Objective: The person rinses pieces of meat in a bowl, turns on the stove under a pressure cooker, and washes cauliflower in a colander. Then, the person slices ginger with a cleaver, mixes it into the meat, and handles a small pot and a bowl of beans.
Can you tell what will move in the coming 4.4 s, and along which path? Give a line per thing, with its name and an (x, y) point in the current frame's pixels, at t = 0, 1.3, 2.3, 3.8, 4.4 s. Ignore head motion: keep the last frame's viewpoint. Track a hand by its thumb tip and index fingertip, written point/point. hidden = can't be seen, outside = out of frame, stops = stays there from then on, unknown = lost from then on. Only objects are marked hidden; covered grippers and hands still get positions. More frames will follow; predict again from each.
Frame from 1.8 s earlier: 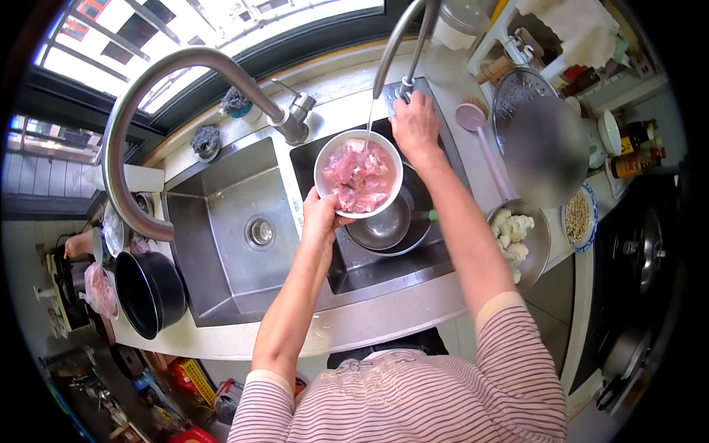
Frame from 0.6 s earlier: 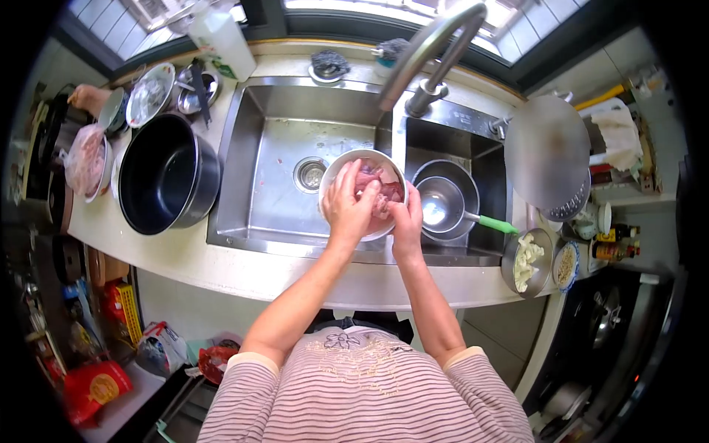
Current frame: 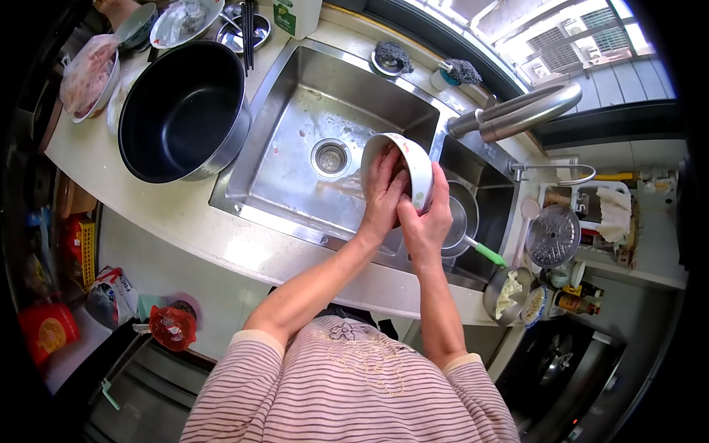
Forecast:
white bowl of raw meat: (397, 177) (407, 197) (433, 283) (459, 252) (458, 285)
left hand: (401, 172)/(397, 148) (395, 179)/(395, 162) (325, 183)/(324, 182) (392, 235)/(403, 214) (398, 284)/(424, 263)
right hand: (406, 198)/(438, 165) (421, 207)/(424, 183) (536, 312)/(511, 213) (418, 257)/(416, 232) (420, 282)/(423, 262)

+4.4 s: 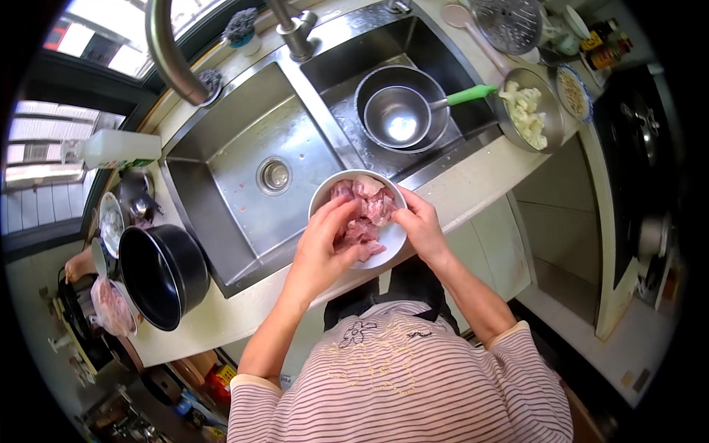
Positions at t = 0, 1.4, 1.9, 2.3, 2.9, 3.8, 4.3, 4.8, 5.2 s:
white bowl of raw meat: (358, 218) (393, 222) stops
steel wok lid with glass center: (645, 133) (645, 133) (646, 127) hidden (639, 317) (638, 313) (666, 307) (666, 307) (651, 305)
left hand: (356, 242)/(354, 204) (633, 150)/(630, 156) (651, 118)/(650, 118) (658, 135)/(656, 130) (627, 326)/(631, 324) (626, 226)/(629, 221) (627, 217)/(625, 214) stops
right hand: (394, 210)/(384, 186) (663, 146)/(662, 144) (666, 122)/(665, 123) unknown

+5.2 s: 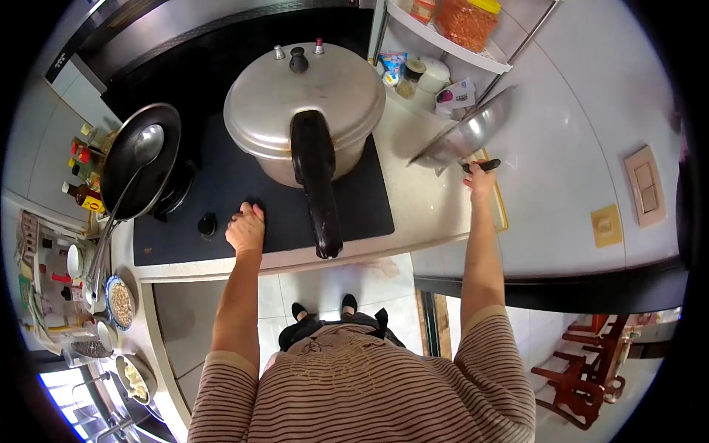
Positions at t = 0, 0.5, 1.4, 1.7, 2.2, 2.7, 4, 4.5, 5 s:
left hand: (254, 205)/(246, 214) (257, 205)/(244, 215) (317, 229)/(312, 218) (310, 231)/(311, 216) (301, 228)/(301, 217) (309, 221)/(307, 221) outside outside (115, 373)/(109, 372)
right hand: (471, 165)/(475, 161) (492, 189)/(494, 187) (328, 192)/(304, 190) (332, 187)/(304, 183) (341, 183)/(315, 179) (354, 219)/(341, 219) (175, 383)/(173, 377) (145, 345)/(149, 339) (111, 246)/(109, 252)

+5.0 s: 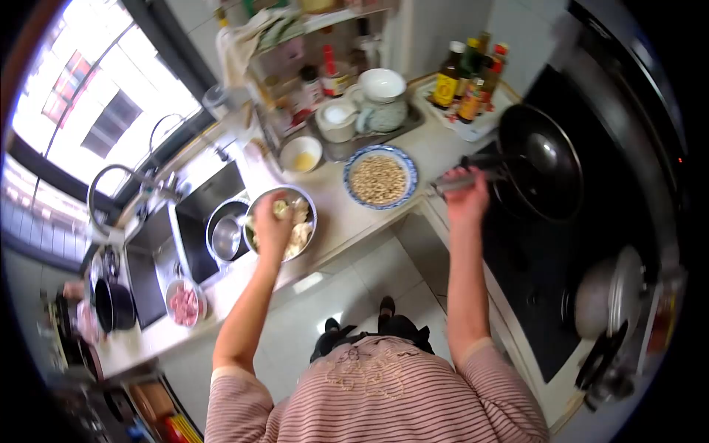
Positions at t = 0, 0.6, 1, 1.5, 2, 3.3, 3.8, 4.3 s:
steel bowl of cauliflower: (282, 224) (282, 224) (282, 224) (282, 224) (282, 224) (285, 223) (308, 217) (286, 226)
left hand: (288, 209)/(280, 196) (237, 276)/(234, 273) (205, 315)/(209, 314) (193, 329)/(192, 324) (208, 263)/(207, 266) (243, 238)/(251, 230) (242, 251)/(244, 247) (207, 262)/(212, 268)
right hand: (482, 172)/(469, 167) (471, 224)/(459, 219) (241, 221)/(241, 217) (215, 164)/(216, 147) (210, 172)/(205, 167) (274, 196)/(277, 186) (306, 229)/(318, 210) (287, 242)/(290, 228)

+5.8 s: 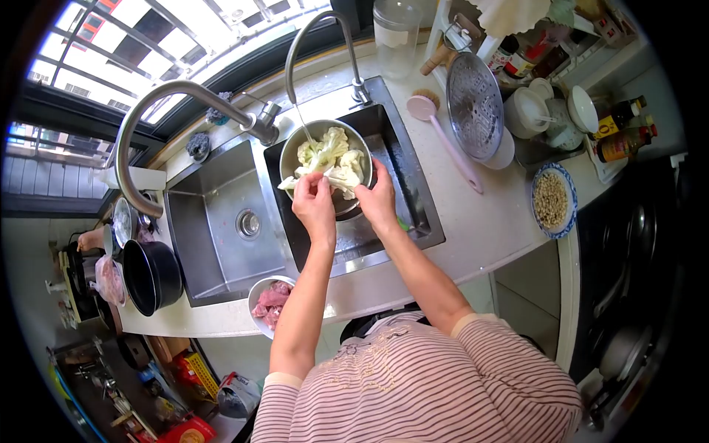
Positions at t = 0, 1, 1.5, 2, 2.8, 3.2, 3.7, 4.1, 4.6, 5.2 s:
steel bowl of cauliflower: (326, 166) (318, 160) (319, 143) (330, 151) (336, 157) (338, 159) (327, 164) (328, 166) (331, 160) (332, 161)
left hand: (324, 179)/(322, 176) (317, 136)/(321, 134) (317, 145)/(325, 135) (314, 135)/(316, 129) (323, 171)/(323, 165) (313, 184)/(299, 178) (297, 203)/(289, 205) (309, 206)/(303, 204) (304, 177)/(284, 163) (304, 172)/(284, 152)
right hand: (358, 185)/(373, 160) (347, 173)/(361, 154) (345, 157)/(357, 144) (355, 169)/(367, 154) (361, 178)/(375, 157) (363, 184)/(373, 165) (356, 185)/(365, 162) (359, 183)/(371, 157) (358, 184)/(367, 161) (356, 183)/(366, 164)

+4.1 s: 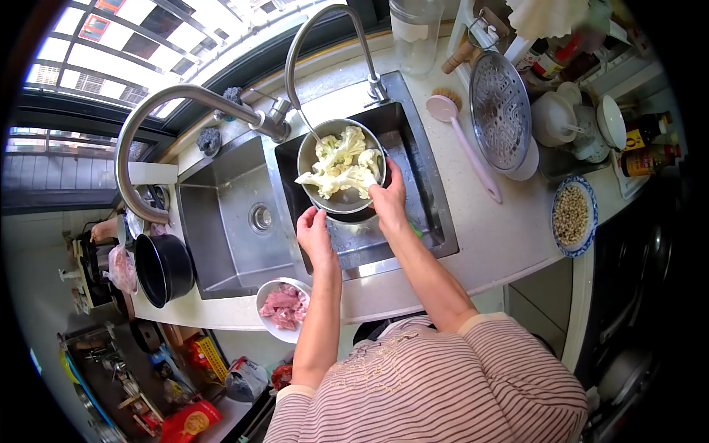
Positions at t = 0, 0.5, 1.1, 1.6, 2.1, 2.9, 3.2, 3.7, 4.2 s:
steel bowl of cauliflower: (341, 165) (344, 161) (345, 161) (342, 166) (342, 167) (344, 169) (346, 172) (341, 179) (346, 180)
left hand: (319, 209)/(314, 206) (314, 179)/(294, 165) (315, 175)/(294, 153) (317, 168)/(304, 168) (334, 185)/(329, 173) (326, 188)/(318, 179) (334, 192)/(330, 184) (354, 174)/(358, 165) (337, 181)/(339, 165)
right hand: (372, 186)/(386, 159) (371, 189)/(382, 164) (369, 189)/(381, 167) (368, 190)/(381, 166) (370, 187)/(383, 162) (370, 197)/(382, 173) (374, 197)/(385, 172) stops

